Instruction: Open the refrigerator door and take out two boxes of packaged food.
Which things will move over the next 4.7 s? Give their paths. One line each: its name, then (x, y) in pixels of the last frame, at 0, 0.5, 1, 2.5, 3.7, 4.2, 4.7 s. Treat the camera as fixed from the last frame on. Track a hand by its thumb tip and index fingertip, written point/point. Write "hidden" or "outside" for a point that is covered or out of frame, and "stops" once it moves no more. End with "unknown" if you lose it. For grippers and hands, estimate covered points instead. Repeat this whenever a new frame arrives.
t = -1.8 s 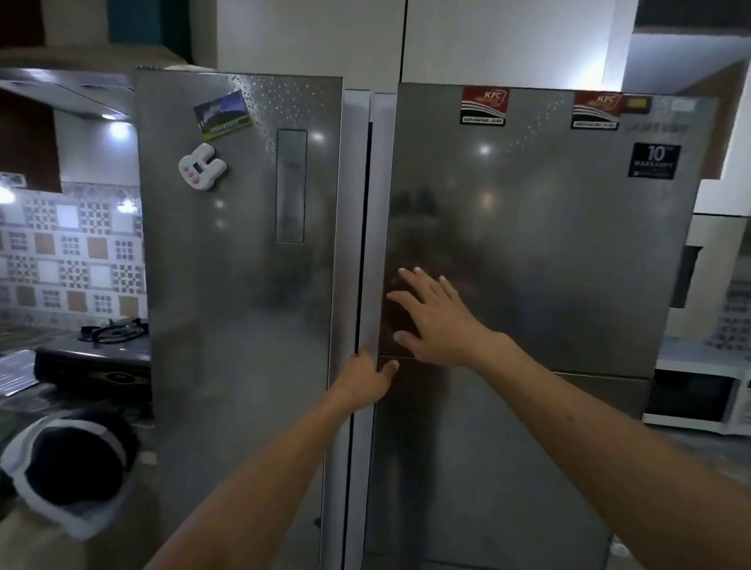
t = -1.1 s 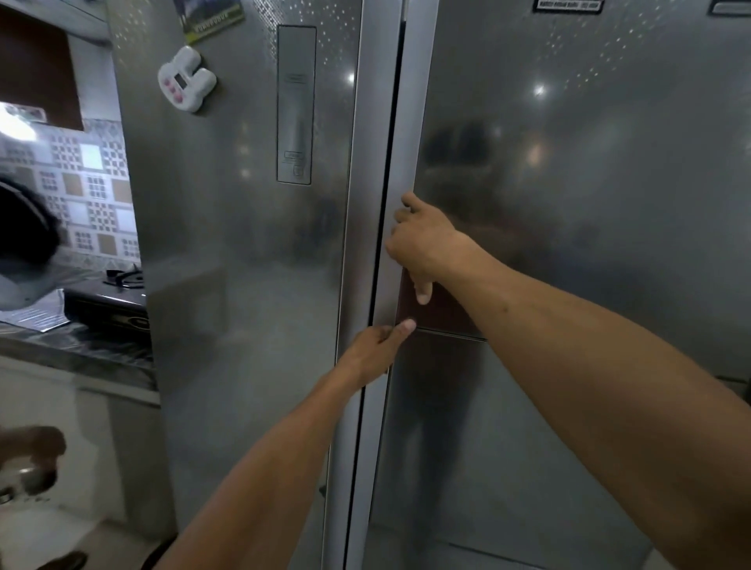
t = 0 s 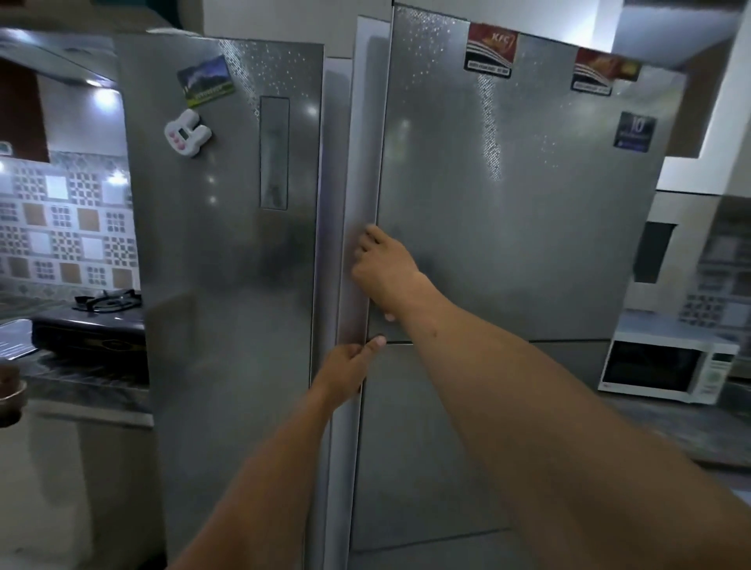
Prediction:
steel refrigerator door with red stickers: (499, 341) (547, 384) (584, 496) outside (716, 461) stops
left hand: (386, 334)/(373, 369) (473, 414)/(441, 458) outside outside (396, 369)/(383, 341) (428, 326)/(413, 315) (442, 320)/(437, 311)
right hand: (374, 281)/(365, 265) (458, 307)/(439, 282) (748, 433)/(697, 380) outside (420, 392)/(445, 385) (454, 334)/(474, 332) (453, 326)/(471, 325)

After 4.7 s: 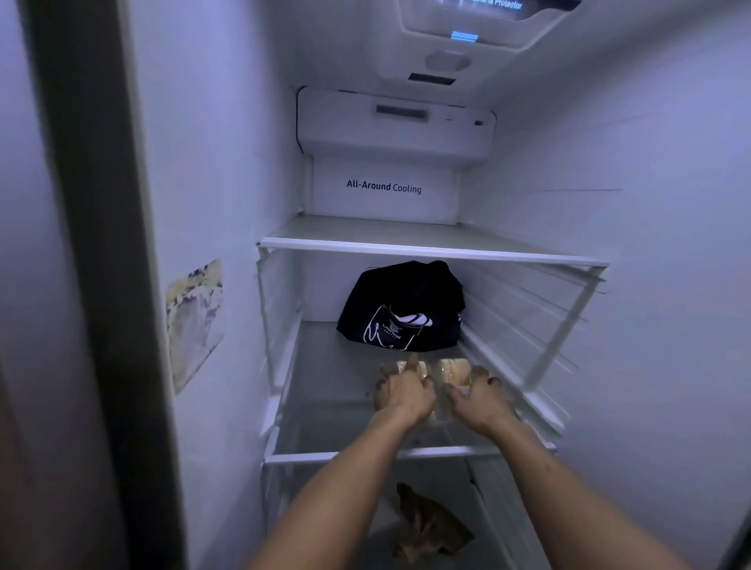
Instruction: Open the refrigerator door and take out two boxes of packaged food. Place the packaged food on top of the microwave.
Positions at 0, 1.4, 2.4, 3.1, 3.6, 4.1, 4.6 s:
clear plastic box of sandwiches: (414, 378) (395, 566) hidden hidden hidden hidden outside
clear plastic box of sandwiches: (456, 376) outside hidden hidden hidden hidden outside
left hand: (428, 378)/(415, 355) outside/(350, 529) unknown
right hand: (446, 384)/(474, 375) outside/(513, 565) unknown

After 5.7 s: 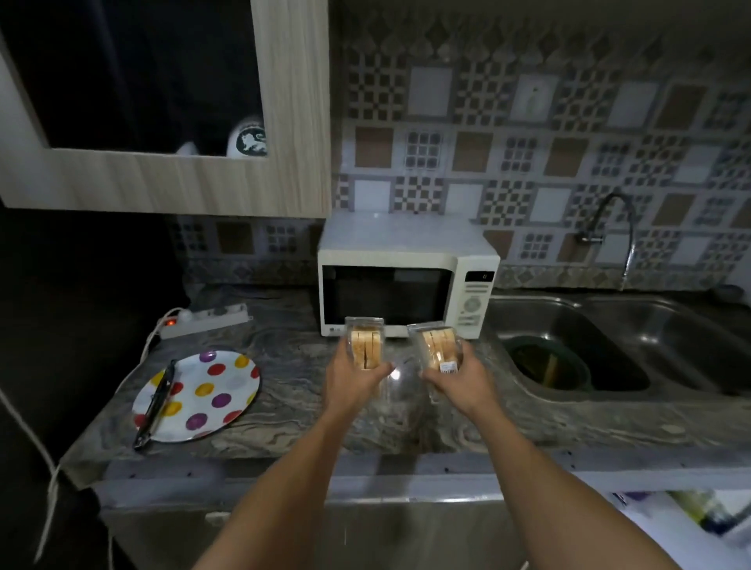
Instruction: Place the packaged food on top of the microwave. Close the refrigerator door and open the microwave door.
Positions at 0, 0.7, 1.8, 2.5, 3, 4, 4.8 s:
clear plastic box of sandwiches: (366, 347) (380, 220) (382, 221) (382, 221) (382, 221) hidden hidden
clear plastic box of sandwiches: (439, 348) (435, 219) (415, 220) (418, 213) (429, 219) hidden hidden
left hand: (398, 364)/(363, 336) (400, 223)/(377, 217) (391, 219)/(384, 220) (362, 237)/(335, 227) (251, 334)/(197, 326) unknown
right hand: (421, 373)/(445, 341) (417, 226)/(440, 218) (412, 221)/(420, 220) (414, 225)/(418, 217) (328, 287)/(325, 275) unknown

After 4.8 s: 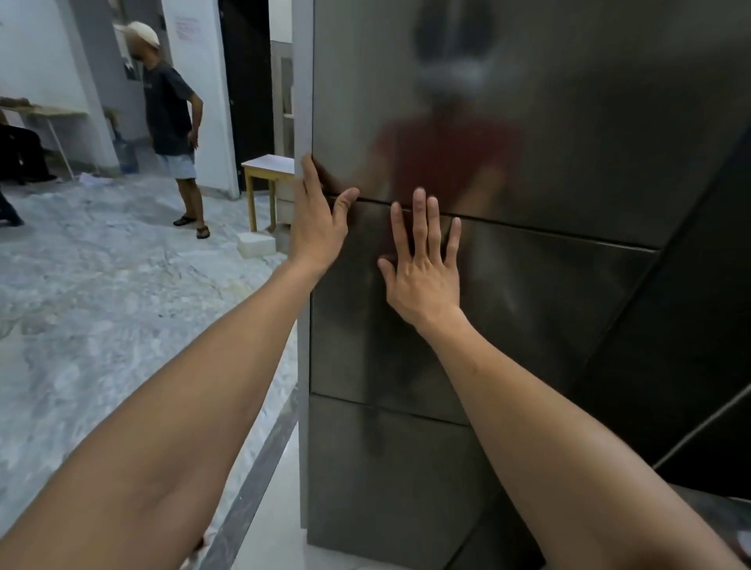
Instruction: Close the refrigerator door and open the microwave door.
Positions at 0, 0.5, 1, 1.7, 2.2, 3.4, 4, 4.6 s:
steel refrigerator door with red stickers: (469, 270) (486, 238) (511, 220) (556, 217) (551, 207) (554, 210) (527, 207) (527, 207)
left hand: (355, 187)/(306, 153) (371, 170)/(355, 159) (421, 162)/(413, 155) (478, 162)/(480, 155) (512, 167)/(516, 158) (518, 211)/(525, 185) (537, 362)/(541, 369) outside
right hand: (386, 257)/(406, 204) (395, 233)/(412, 187) (426, 218)/(445, 174) (476, 216)/(493, 173) (510, 195)/(526, 157) (516, 218)/(536, 184) (585, 387)/(638, 360) outside

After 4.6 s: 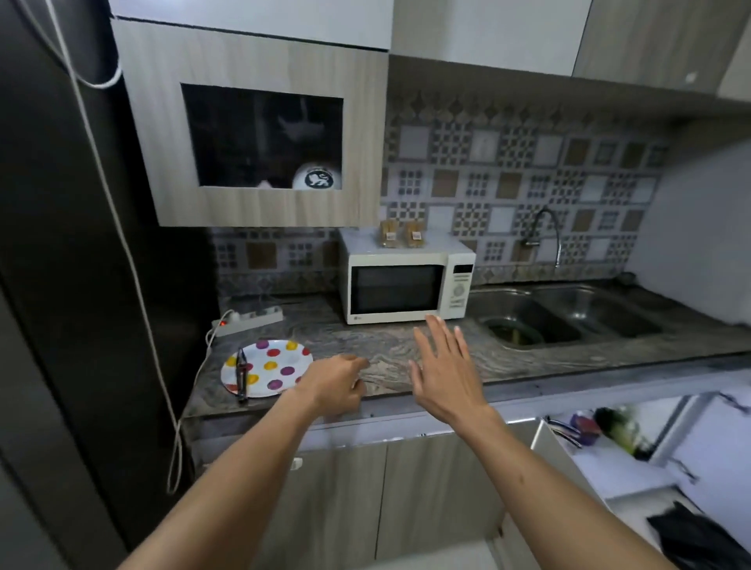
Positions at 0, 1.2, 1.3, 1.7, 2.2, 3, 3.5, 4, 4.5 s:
white microwave door with dark window: (397, 289) (397, 289) (397, 289) (397, 289) (391, 292) (398, 288) (408, 282) (414, 285) (413, 299)
left hand: (365, 378)/(369, 361) (440, 293)/(434, 289) (445, 292)/(437, 289) (451, 289)/(443, 287) (455, 279)/(439, 288) (455, 279)/(444, 287) (415, 269)/(411, 253) (404, 272)/(399, 255) (409, 263)/(395, 268)
right hand: (411, 357)/(418, 321) (458, 265)/(461, 252) (457, 264)/(459, 252) (446, 258)/(446, 246) (443, 260)/(443, 245) (445, 262)/(445, 245) (443, 263)/(441, 246) (446, 270)/(444, 251) (437, 288)/(430, 270)

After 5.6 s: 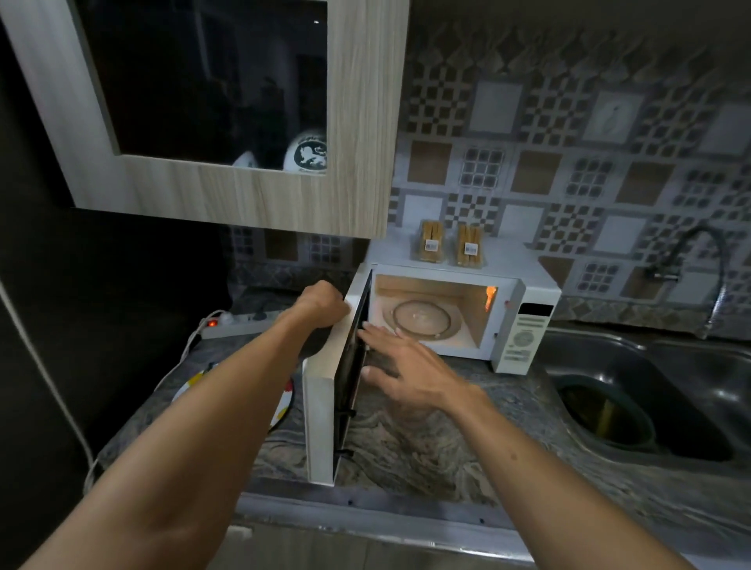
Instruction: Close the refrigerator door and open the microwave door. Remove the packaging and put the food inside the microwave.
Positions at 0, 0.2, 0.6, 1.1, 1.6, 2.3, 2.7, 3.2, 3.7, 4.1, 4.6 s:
clear plastic box of sandwiches: (431, 241) (431, 241) (431, 241) (436, 239) (431, 247) (430, 315) (418, 394) (421, 397) (423, 404) stops
clear plastic box of sandwiches: (469, 246) (469, 246) (469, 246) (466, 240) (470, 248) (484, 320) (476, 397) stops
white microwave door with dark window: (340, 370) (341, 370) (347, 352) stops
left hand: (347, 306)/(342, 307) (370, 295)/(359, 286) (429, 256)/(409, 234) (446, 239)/(422, 213) (451, 248)/(426, 221) (448, 326)/(422, 291) (443, 405)/(417, 375) (444, 411)/(417, 376) (414, 424)/(414, 427) (417, 446)/(409, 436) (417, 450)/(406, 446)
right hand: (364, 366)/(361, 324) (421, 327)/(424, 299) (465, 270)/(476, 249) (453, 241)/(479, 224) (456, 253)/(484, 227) (469, 336)/(496, 304) (462, 410)/(486, 378) (454, 417)/(476, 380) (435, 443)/(435, 431) (425, 433)/(424, 439) (429, 414)/(427, 417)

